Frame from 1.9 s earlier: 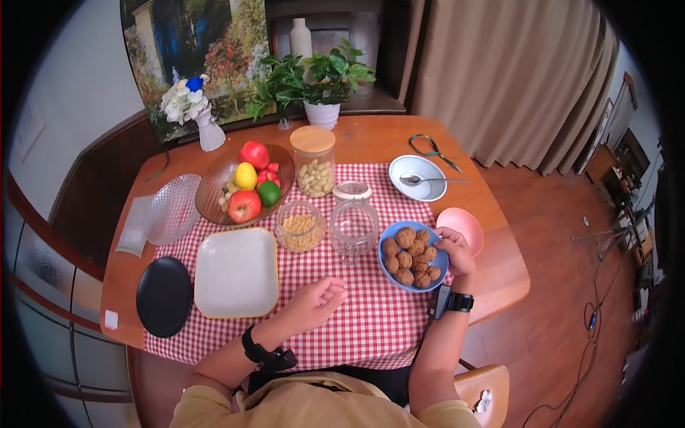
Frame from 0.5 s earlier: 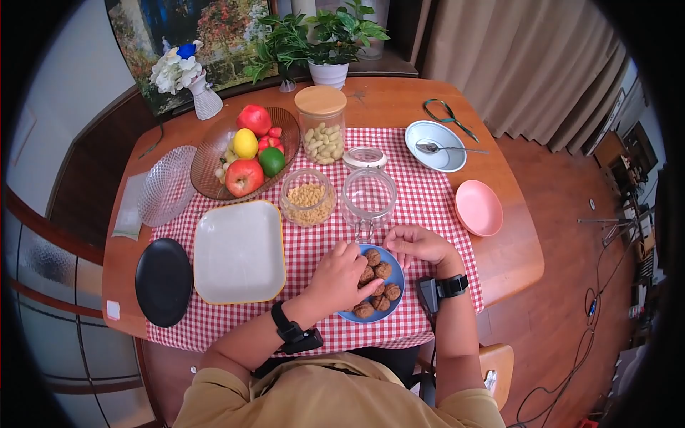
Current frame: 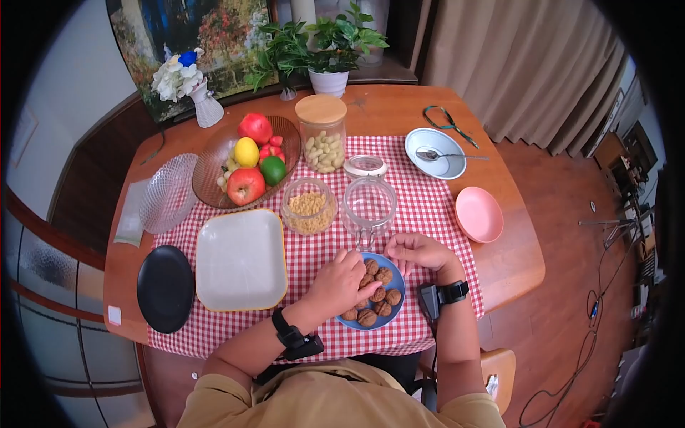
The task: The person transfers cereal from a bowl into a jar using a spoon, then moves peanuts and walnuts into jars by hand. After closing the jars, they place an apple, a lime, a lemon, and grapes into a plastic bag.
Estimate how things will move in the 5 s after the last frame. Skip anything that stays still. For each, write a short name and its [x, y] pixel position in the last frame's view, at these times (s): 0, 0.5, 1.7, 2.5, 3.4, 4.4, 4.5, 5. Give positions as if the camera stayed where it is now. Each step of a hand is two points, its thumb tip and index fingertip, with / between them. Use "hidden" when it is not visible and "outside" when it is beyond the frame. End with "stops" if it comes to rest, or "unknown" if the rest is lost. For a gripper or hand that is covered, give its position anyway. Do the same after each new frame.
handful of walnuts: hidden [356, 274] hidden [364, 202] [364, 202] [364, 202] hidden hidden
handful of walnuts: hidden hidden hidden hidden [379, 286] [370, 213] stops
left hand: [376, 287]/[361, 274] [372, 279]/[360, 268] [386, 221]/[378, 216] [367, 300]/[364, 287] [361, 305]/[357, 289] stops
right hand: [390, 249]/[389, 258] [392, 246]/[390, 257] [393, 245]/[390, 255] [394, 260]/[395, 256] [373, 303]/[369, 279] [367, 230]/[379, 205] [375, 258]/[383, 233] [379, 317]/[374, 300]

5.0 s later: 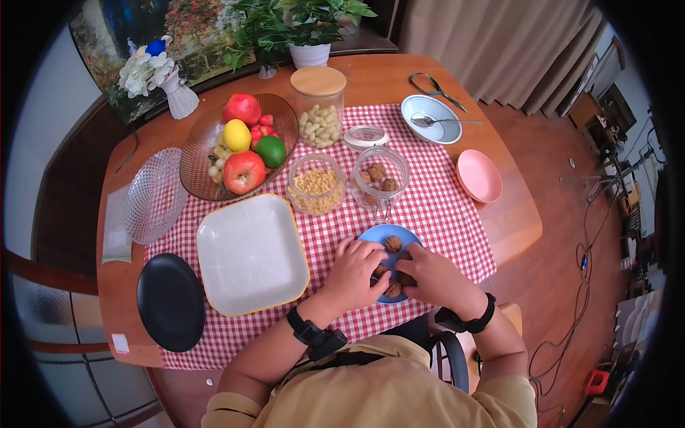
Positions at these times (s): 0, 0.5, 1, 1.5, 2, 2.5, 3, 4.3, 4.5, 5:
handful of walnuts: [407, 275] [416, 232] [391, 175] [390, 181] hidden hidden hidden hidden hidden hidden
handful of walnuts: [393, 244] [393, 244] [393, 244] [392, 247] [392, 250] [402, 245] [385, 177] hidden hidden hidden
left hand: [387, 275]/[384, 260] [387, 275]/[384, 261] [386, 275]/[383, 261] [378, 270]/[382, 250] [378, 265]/[379, 254] [379, 268]/[380, 258] [381, 269]/[379, 259] [398, 235]/[389, 223] [409, 179]/[397, 163] [402, 184]/[391, 165]
right hand: [407, 288]/[400, 272] [413, 248]/[410, 230] [381, 183]/[389, 168] [395, 272]/[392, 246] [389, 269]/[387, 253] [397, 258]/[397, 239] [397, 187]/[401, 169] [426, 254]/[426, 254] stops

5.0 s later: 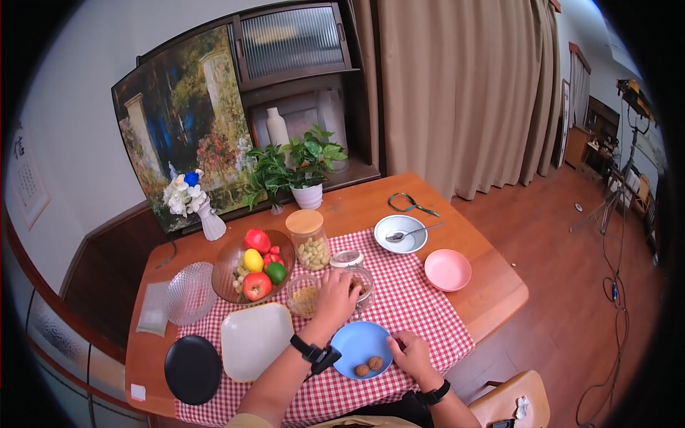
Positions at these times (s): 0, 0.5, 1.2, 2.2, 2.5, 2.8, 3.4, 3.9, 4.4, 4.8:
blue plate: [362, 350] [362, 350] [362, 350] [362, 350] [360, 349] [381, 335] [446, 268] stops
pair of walnuts: [368, 366] [372, 364] [362, 328] [353, 286] [353, 286] hidden hidden hidden hidden hidden
left hand: [361, 289]/[352, 277] [374, 373]/[375, 357] [367, 336]/[359, 321] [354, 275]/[341, 257] [355, 293]/[343, 274] [361, 330]/[354, 315] [374, 354]/[372, 353] stops
right hand: [390, 339]/[394, 342] [390, 339]/[393, 341] [389, 339]/[392, 340] [390, 338]/[393, 340] [390, 338]/[393, 340] [413, 329]/[413, 330] [459, 282]/[465, 280] [367, 260]/[367, 269] [355, 247]/[354, 247] [365, 286]/[351, 270]

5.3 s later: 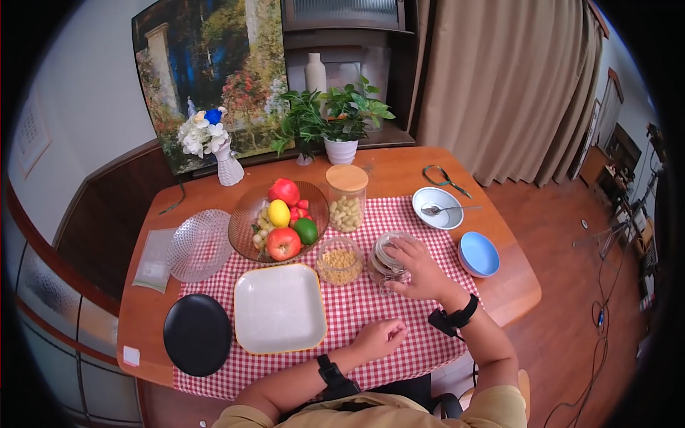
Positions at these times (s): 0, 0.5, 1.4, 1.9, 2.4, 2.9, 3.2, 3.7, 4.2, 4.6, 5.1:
glass jar with hinged clasp lid: [391, 260] [392, 262] [393, 260] [393, 261] [396, 262] [406, 265] [408, 267] [401, 270] [397, 270] stops
left hand: [406, 334]/[403, 331] [406, 333]/[402, 331] [406, 333]/[402, 332] [406, 334]/[403, 331] [405, 330]/[403, 325] [418, 280]/[408, 234] [417, 296]/[420, 243] [418, 279]/[404, 248] [416, 279]/[404, 247] [408, 288]/[403, 249] [405, 288]/[402, 248]
right hand: [392, 284]/[387, 251] [392, 295]/[392, 253] [394, 275]/[397, 254] [404, 276]/[399, 259] [414, 275]/[411, 258] [421, 274]/[413, 261] [425, 271]/[416, 256] [429, 269]/[415, 263] [422, 270]/[420, 265] [416, 251]/[420, 257] [412, 253]/[405, 262]

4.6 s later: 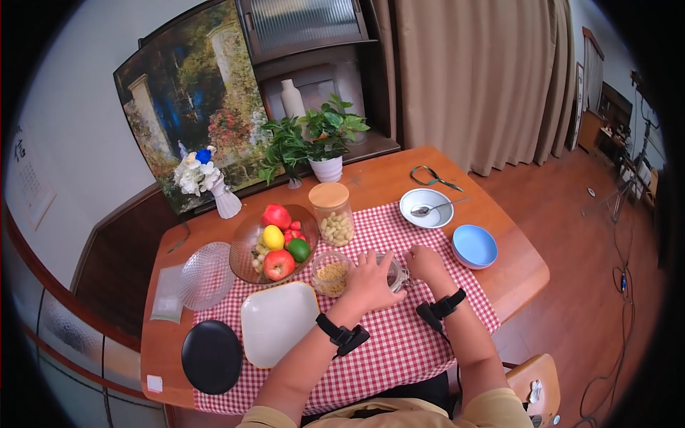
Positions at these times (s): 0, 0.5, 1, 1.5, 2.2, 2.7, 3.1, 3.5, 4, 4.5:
glass jar with hinged clasp lid: [383, 275] [382, 276] [385, 275] [384, 275] [381, 280] [377, 283] [375, 275] [377, 236] [376, 223] [377, 226]
left hand: [399, 290]/[389, 253] [397, 290]/[387, 253] [405, 289]/[392, 254] [401, 287]/[388, 253] [406, 295]/[392, 264] [414, 360]/[409, 358] stops
right hand: [406, 253]/[413, 258] [402, 256]/[399, 266] [405, 257]/[395, 267] [401, 264]/[394, 268] [402, 265]/[394, 267] [401, 264]/[404, 260] [360, 295]/[376, 256] [365, 247]/[383, 219] [367, 232]/[384, 208] [396, 257]/[408, 235]

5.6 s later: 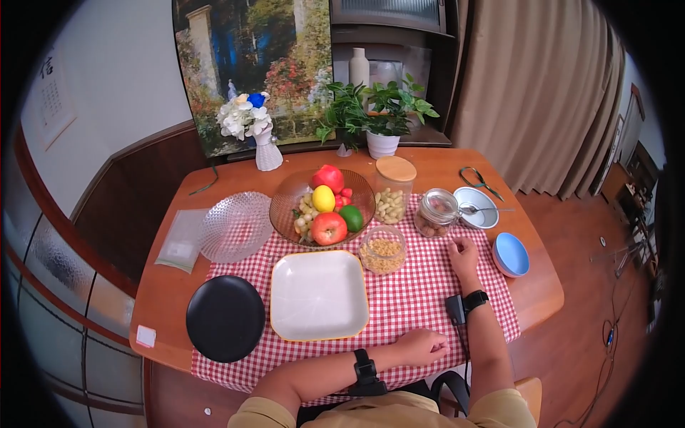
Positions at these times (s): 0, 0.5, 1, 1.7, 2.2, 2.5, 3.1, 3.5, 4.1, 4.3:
small glass jar of cereal: [382, 249] [383, 250] [401, 233] stops
red apple: [329, 228] [329, 228] [329, 228] [338, 250] [341, 288] [329, 283] [330, 286] [331, 277] [331, 283] [332, 283]
left hand: [447, 350]/[440, 350] [446, 350]/[438, 350] [445, 351]/[438, 350] [443, 353]/[440, 351] [369, 304]/[364, 290] [337, 299]/[328, 265] [341, 306]/[324, 274] [339, 296]/[321, 259] [340, 302]/[327, 265] [340, 300]/[328, 264]
right hand: [451, 242]/[453, 244] [390, 269]/[401, 251] [370, 236]/[380, 217] [334, 263]/[337, 228] [336, 306]/[327, 272] [332, 296]/[331, 264] [324, 291]/[332, 265] [327, 281]/[336, 259] [325, 290]/[332, 267] [328, 288]/[332, 267]

